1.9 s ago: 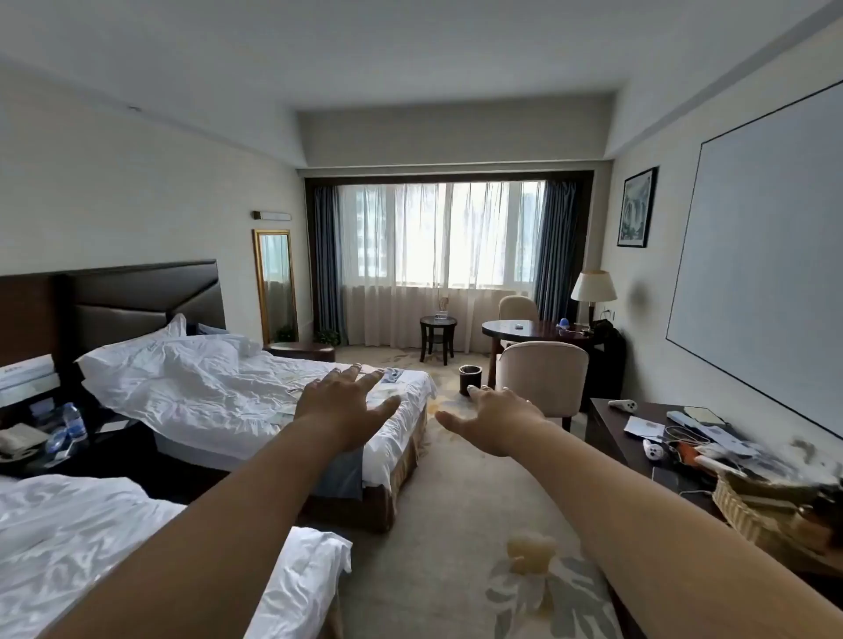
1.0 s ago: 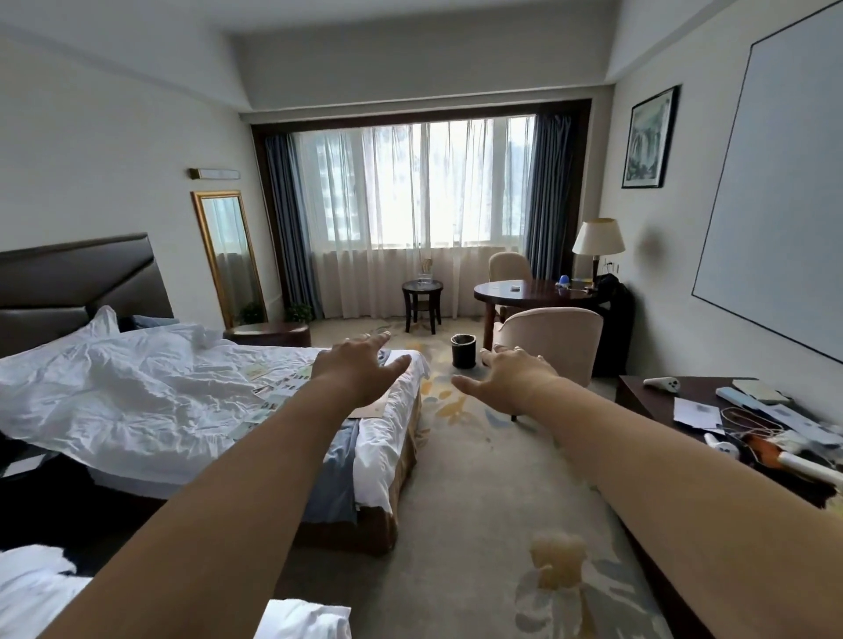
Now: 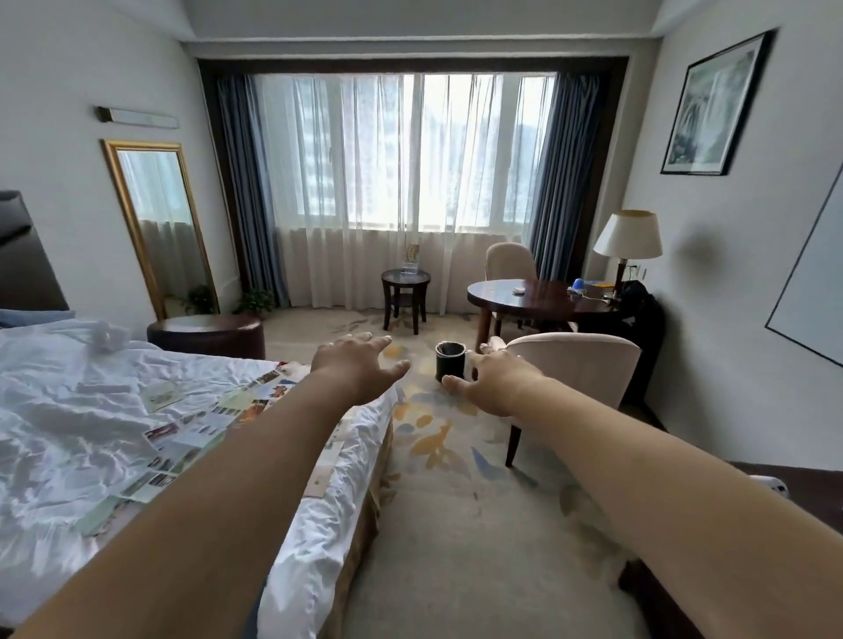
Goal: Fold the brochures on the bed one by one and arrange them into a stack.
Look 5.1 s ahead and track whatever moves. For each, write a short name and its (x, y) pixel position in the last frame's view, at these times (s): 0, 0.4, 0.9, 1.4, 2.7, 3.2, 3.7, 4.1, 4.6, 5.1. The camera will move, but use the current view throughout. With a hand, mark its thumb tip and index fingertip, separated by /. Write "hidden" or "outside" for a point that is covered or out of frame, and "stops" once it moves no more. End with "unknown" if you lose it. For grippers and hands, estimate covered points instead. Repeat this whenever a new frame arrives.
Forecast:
left hand: (411, 361)/(387, 334) (451, 302)/(436, 289) (458, 281)/(443, 271) (361, 283)/(342, 281) (307, 365)/(290, 376) (320, 408)/(306, 423) (320, 438)/(302, 452) (320, 452)/(294, 470) (325, 452)/(296, 473) (324, 451)/(299, 464)
right hand: (445, 376)/(469, 349) (468, 312)/(487, 302) (468, 283)/(478, 280) (364, 281)/(365, 278) (302, 359)/(289, 361) (321, 407)/(310, 411) (328, 437)/(312, 436) (328, 447)/(314, 445) (331, 443)/(318, 436) (333, 445)/(319, 438)

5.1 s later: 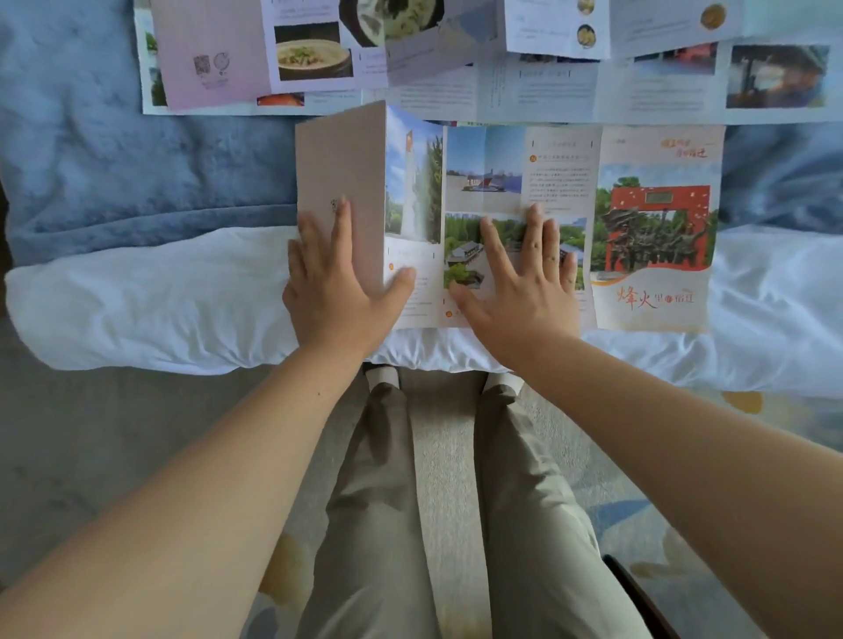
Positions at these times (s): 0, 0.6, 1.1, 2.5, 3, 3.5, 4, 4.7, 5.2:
peach brochure with red monument cover: (511, 227) (531, 235) (565, 231) (603, 240) (595, 231) (587, 225) (565, 220) (534, 215) (533, 218)
left hand: (409, 267)/(338, 199) (433, 294)/(402, 210) (510, 299)/(490, 208) (630, 335)/(577, 243) (563, 320)/(613, 258) (632, 325)/(586, 240) (618, 324)/(548, 220) (478, 295)/(532, 217) (481, 298)/(544, 216)
right hand: (457, 281)/(492, 216) (478, 298)/(499, 232) (527, 297)/(561, 232) (651, 317)/(694, 260) (621, 333)/(666, 258) (637, 310)/(672, 238) (619, 310)/(618, 238) (610, 293)/(618, 220) (590, 309)/(603, 223)

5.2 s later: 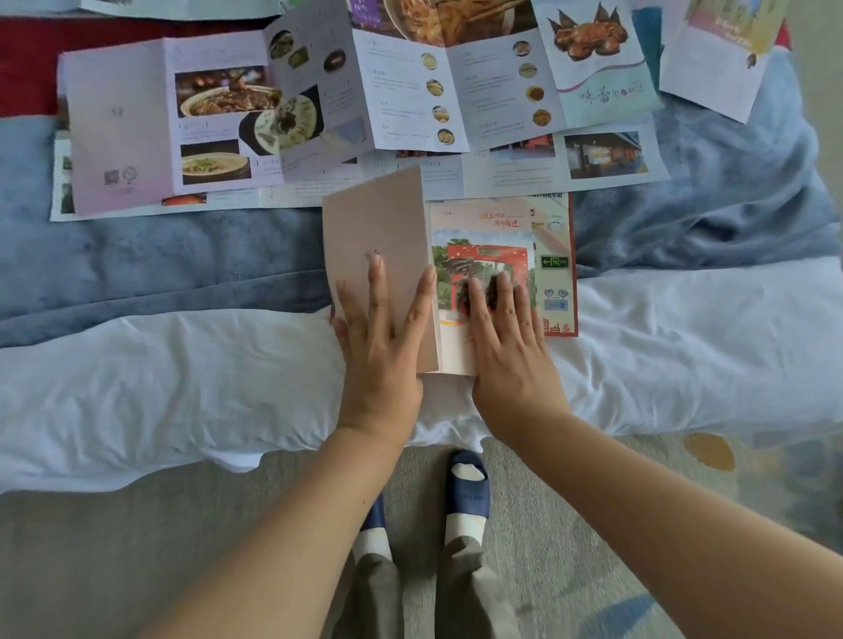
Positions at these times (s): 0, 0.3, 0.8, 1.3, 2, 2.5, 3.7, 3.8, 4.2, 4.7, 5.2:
peach brochure with red monument cover: (432, 283) (421, 270) (346, 266) (267, 291) (286, 295) (178, 266) (6, 256) (10, 256) (18, 251) (24, 257) (5, 268)
left hand: (383, 360)/(417, 269) (425, 352)/(404, 264) (381, 381)/(314, 270) (256, 359)/(224, 300) (274, 349)/(262, 299) (183, 317)/(166, 261) outside outside outside (1, 270)/outside (69, 229)/(42, 176)
right hand: (494, 360)/(483, 276) (462, 348)/(461, 272) (359, 399)/(359, 280) (261, 390)/(264, 313) (282, 382)/(289, 307) (186, 305)/(207, 237) (2, 275)/(24, 221) (2, 267)/(22, 212) (9, 264)/(28, 214) (6, 265)/(23, 215) (136, 238)/(115, 207)

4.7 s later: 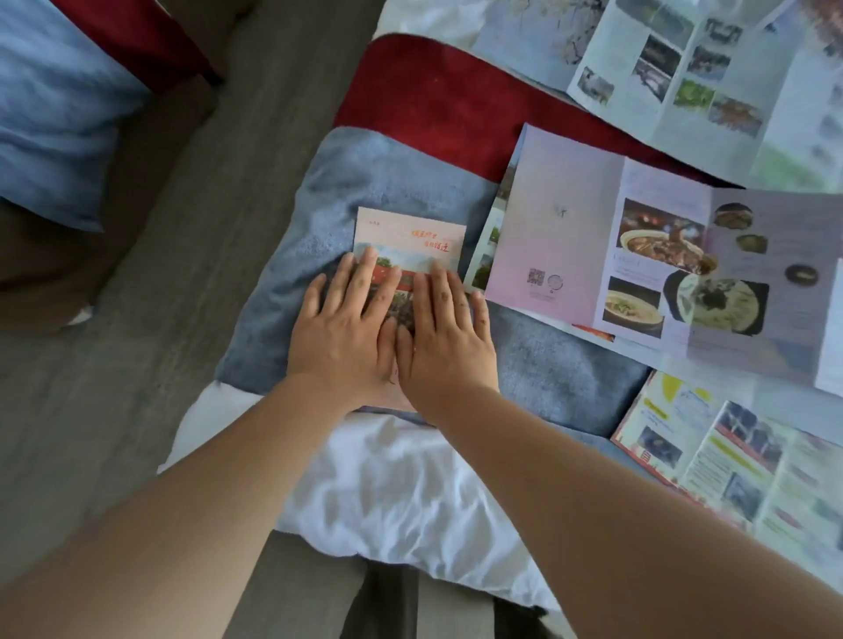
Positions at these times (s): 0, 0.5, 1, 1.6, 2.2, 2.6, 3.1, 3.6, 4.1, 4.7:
peach brochure with red monument cover: (402, 306) (380, 308) (380, 308) (380, 308) (380, 308) (380, 308) (380, 308) (380, 308) (380, 308) hidden
lilac food brochure with crab cover: (731, 270) (731, 270) (731, 270) (728, 293) (772, 316) (793, 335) (807, 348) (800, 350) (812, 356) outside
left hand: (387, 316)/(387, 268) (522, 342)/(515, 275) (664, 319)/(635, 253) (669, 306)/(628, 233) (752, 321)/(701, 242) (757, 348)/(792, 275) (819, 396)/(839, 330) (806, 379)/(782, 310) outside/(835, 326) outside
right hand: (402, 320)/(426, 269) (575, 377)/(552, 326) (783, 339)/(796, 289) (769, 364)/(790, 308) (762, 374)/(786, 320) (793, 391)/(828, 335) outside outside outside outside

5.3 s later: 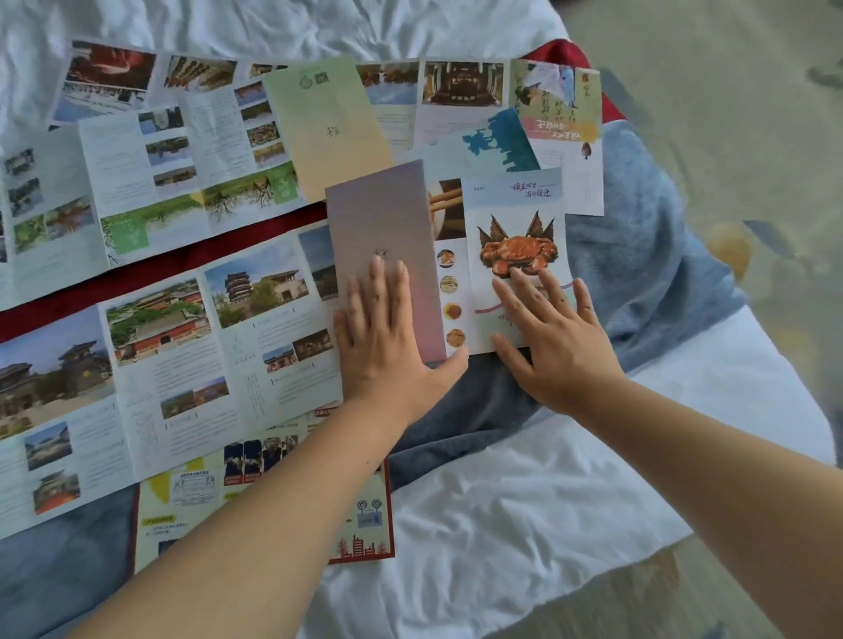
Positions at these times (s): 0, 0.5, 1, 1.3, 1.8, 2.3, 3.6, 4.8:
lilac food brochure with crab cover: (445, 266) (472, 268) (474, 270) (475, 271) (470, 262) (468, 268) (119, 471) outside
left hand: (465, 345)/(393, 263) (484, 342)/(438, 272) (474, 363)/(431, 278) (506, 363)/(453, 273) (440, 273)/(395, 229) (424, 272)/(386, 231) (87, 497)/(51, 459) outside
right hand: (498, 331)/(500, 278) (521, 331)/(540, 279) (514, 331)/(549, 273) (510, 322)/(543, 264) (501, 277)/(544, 222) (491, 283)/(543, 228) (128, 477)/(164, 402) outside

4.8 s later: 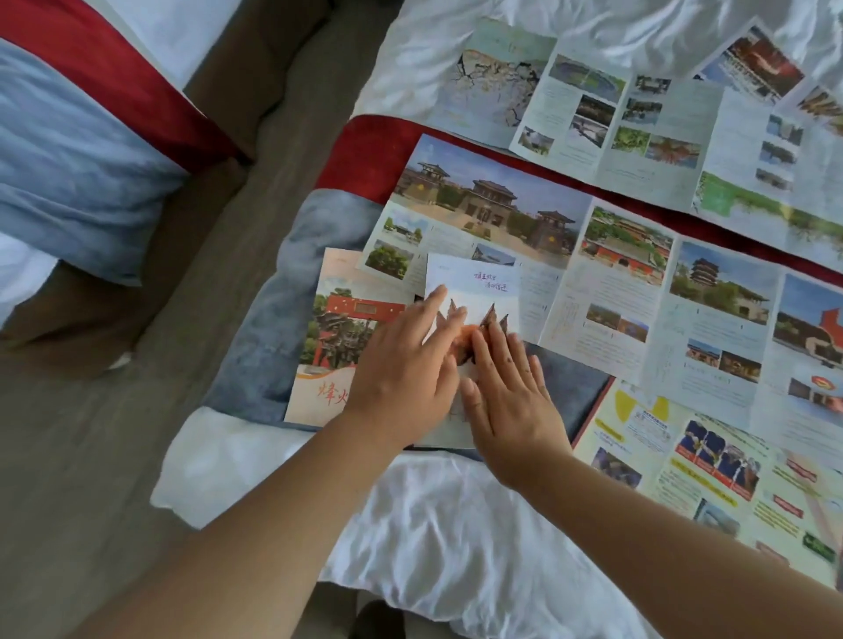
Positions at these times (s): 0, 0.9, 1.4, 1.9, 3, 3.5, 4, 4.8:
lilac food brochure with crab cover: (464, 349) (464, 349) (364, 338) (356, 339) (365, 340) (352, 346) (357, 344) (349, 346)
light blue brochure with historic building photos: (659, 296) (659, 296) (659, 296) (659, 296) (704, 293) (702, 300) stops
left hand: (449, 353)/(456, 307) (443, 354)/(459, 325) (346, 348)/(360, 318) (344, 348)/(359, 322) (400, 336)/(397, 295) (364, 349)/(363, 309) (362, 415)/(360, 320) (413, 375)/(406, 305)
right hand: (471, 379)/(481, 327) (463, 381)/(479, 330) (363, 380)/(375, 326) (358, 387)/(355, 335) (430, 343)/(456, 291) (386, 360)/(386, 311) (356, 399)/(375, 310) (437, 368)/(433, 312)

